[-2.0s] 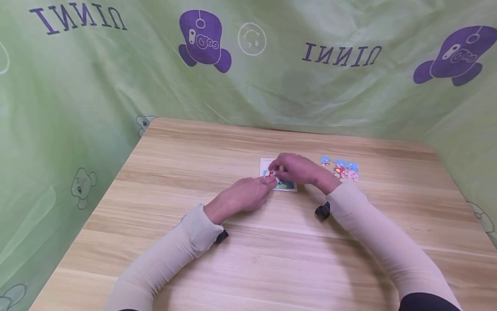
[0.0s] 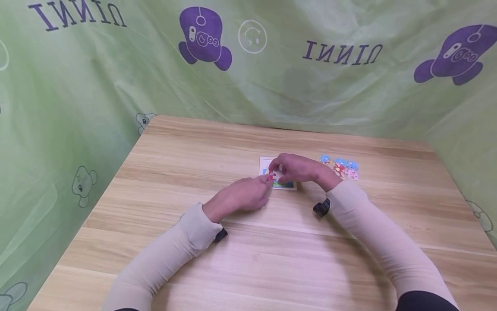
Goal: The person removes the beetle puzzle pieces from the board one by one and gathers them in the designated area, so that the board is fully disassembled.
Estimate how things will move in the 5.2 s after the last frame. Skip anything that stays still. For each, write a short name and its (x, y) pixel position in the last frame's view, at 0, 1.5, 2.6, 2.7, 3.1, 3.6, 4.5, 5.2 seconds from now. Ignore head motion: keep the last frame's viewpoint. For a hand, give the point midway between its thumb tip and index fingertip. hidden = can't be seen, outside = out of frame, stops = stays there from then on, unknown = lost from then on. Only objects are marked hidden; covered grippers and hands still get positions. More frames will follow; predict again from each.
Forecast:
blue, red and yellow puzzle piece: (268, 173) (268, 174) (268, 174) (268, 174) (267, 173) (268, 171) (296, 164) (319, 166)
right hand: (275, 177) (272, 173) (272, 173) (272, 173) (270, 173) (269, 170) (298, 162) (323, 164)

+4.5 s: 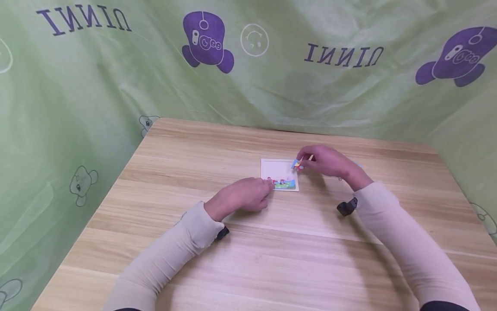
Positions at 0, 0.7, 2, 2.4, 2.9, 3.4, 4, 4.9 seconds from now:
blue, red and yellow puzzle piece: (297, 166) (321, 167) (328, 169) stops
right hand: (300, 163) (325, 166) (329, 164) (306, 174) (284, 185) (286, 183) stops

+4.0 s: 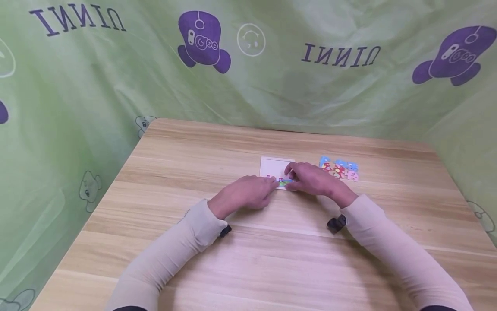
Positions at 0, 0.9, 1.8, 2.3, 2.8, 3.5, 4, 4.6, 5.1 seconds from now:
blue and green corner puzzle piece: (289, 183) (289, 181) (308, 177) (332, 183) (349, 182) stops
right hand: (287, 181) (287, 183) (307, 174) (333, 179) (349, 176) (355, 179) (353, 178) (325, 176) (284, 183)

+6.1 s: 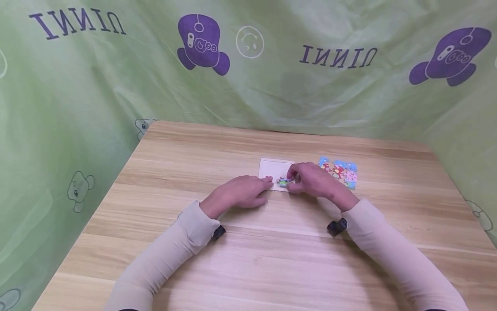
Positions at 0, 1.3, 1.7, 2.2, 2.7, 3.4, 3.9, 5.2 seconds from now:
green edge puzzle piece: (283, 182) (329, 176) (336, 178) (338, 180) stops
right hand: (288, 185) (335, 180) (342, 181) (343, 184) (336, 179) (304, 182) (280, 184) (271, 186)

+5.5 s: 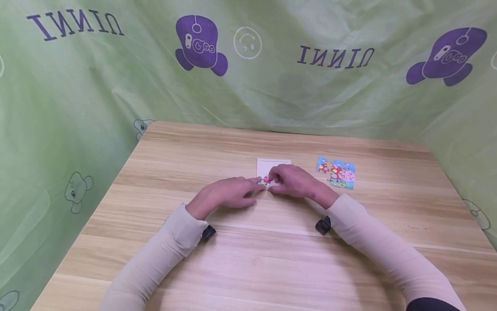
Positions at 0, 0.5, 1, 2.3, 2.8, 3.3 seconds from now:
red and teal corner puzzle piece: (265, 181) (268, 183) (279, 180) (327, 179) (327, 180) (321, 178)
right hand: (270, 186) (273, 186) (285, 184) (333, 185) (335, 185) (327, 182)

